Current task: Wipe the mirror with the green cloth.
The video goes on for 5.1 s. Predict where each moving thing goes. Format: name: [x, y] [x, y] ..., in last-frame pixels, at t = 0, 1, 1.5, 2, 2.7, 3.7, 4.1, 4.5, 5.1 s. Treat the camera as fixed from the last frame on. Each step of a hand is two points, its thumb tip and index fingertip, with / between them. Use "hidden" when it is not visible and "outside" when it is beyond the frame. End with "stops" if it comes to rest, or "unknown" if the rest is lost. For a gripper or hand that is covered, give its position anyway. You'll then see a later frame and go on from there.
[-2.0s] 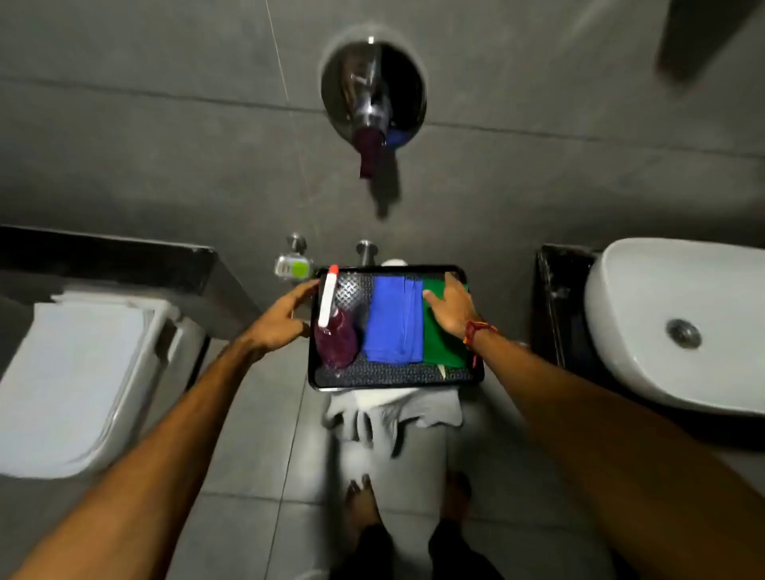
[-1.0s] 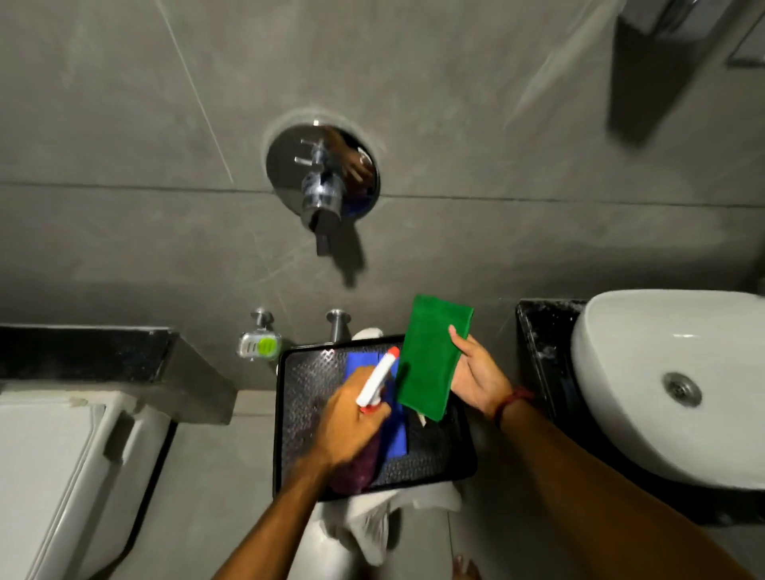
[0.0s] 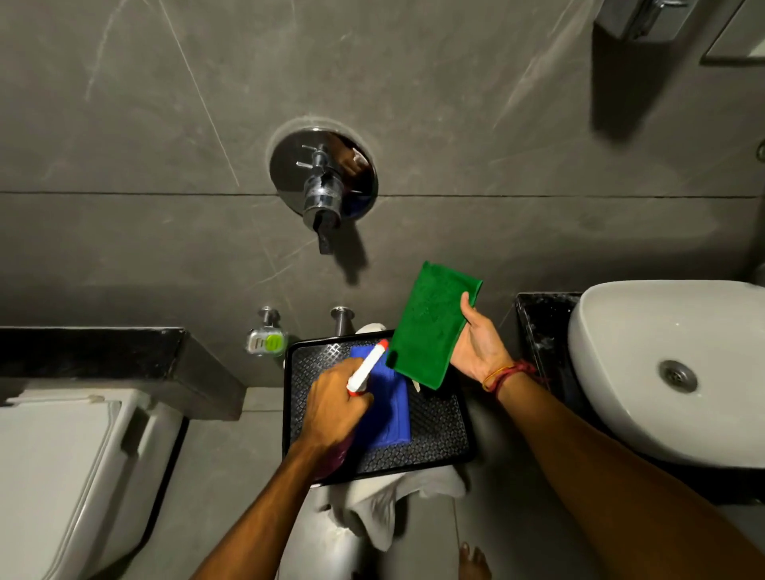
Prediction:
green cloth: [434, 324] [465, 281] hidden hidden hidden hidden hidden outside outside
pink spray bottle with white trigger: [342, 425] [317, 422] stops
left hand: [361, 403]/[363, 390] [263, 374]/[265, 303] outside unknown
right hand: [461, 296]/[430, 300] [491, 238]/[449, 244] unknown

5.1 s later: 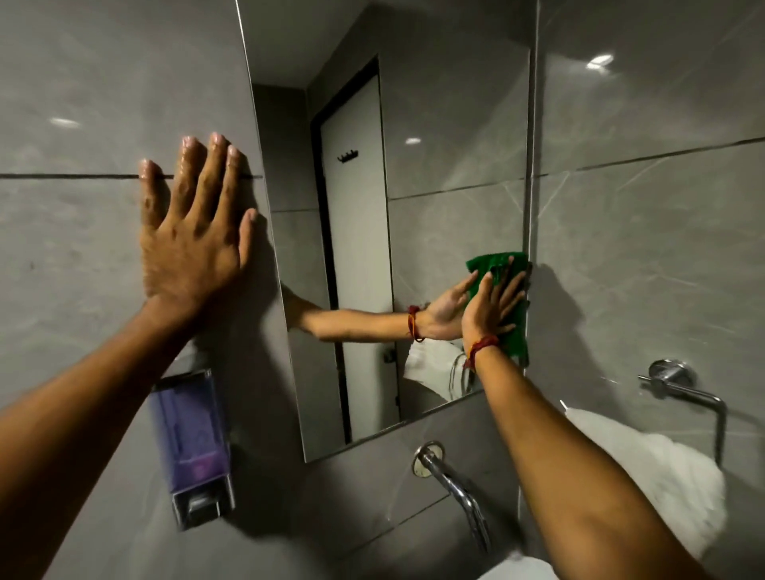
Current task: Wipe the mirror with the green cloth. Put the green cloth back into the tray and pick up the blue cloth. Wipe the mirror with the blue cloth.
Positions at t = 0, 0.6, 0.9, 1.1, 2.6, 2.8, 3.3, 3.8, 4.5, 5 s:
green cloth: [507, 305] [371, 416] [414, 422] [309, 506] outside hidden hidden hidden hidden hidden
blue cloth: hidden hidden hidden hidden outside outside outside [390, 210] [452, 108] [302, 162]
left hand: [252, 212]/[222, 146] [253, 212]/[223, 148] [255, 212]/[226, 152] [265, 255]/[240, 185] outside outside outside [202, 120]/[177, 71] [209, 139]/[165, 60] [207, 141]/[167, 65]
right hand: [490, 277]/[517, 274] [343, 403]/[368, 370] [408, 393]/[436, 391] [354, 450]/[328, 433] outside outside outside/[104, 538] [432, 163]/[376, 182] [431, 84]/[458, 53] [262, 168]/[269, 116]

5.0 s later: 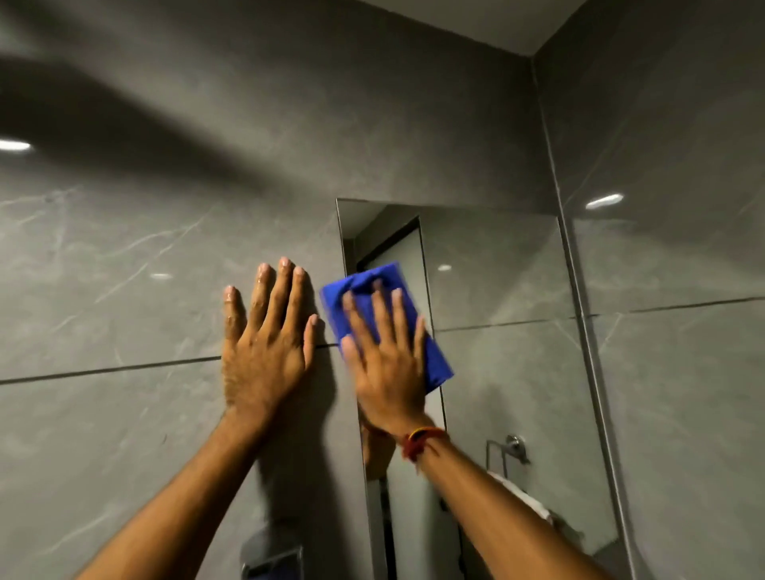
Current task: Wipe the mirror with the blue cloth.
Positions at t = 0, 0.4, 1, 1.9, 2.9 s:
blue cloth: [385, 330] [506, 360] [398, 491] outside outside
left hand: [313, 322]/[291, 271] [341, 394]/[326, 341] [348, 392]/[328, 339] [351, 392]/[329, 340] outside
right hand: [352, 337]/[359, 296] [486, 348]/[503, 321] [356, 509]/[371, 459] outside/[415, 552] outside

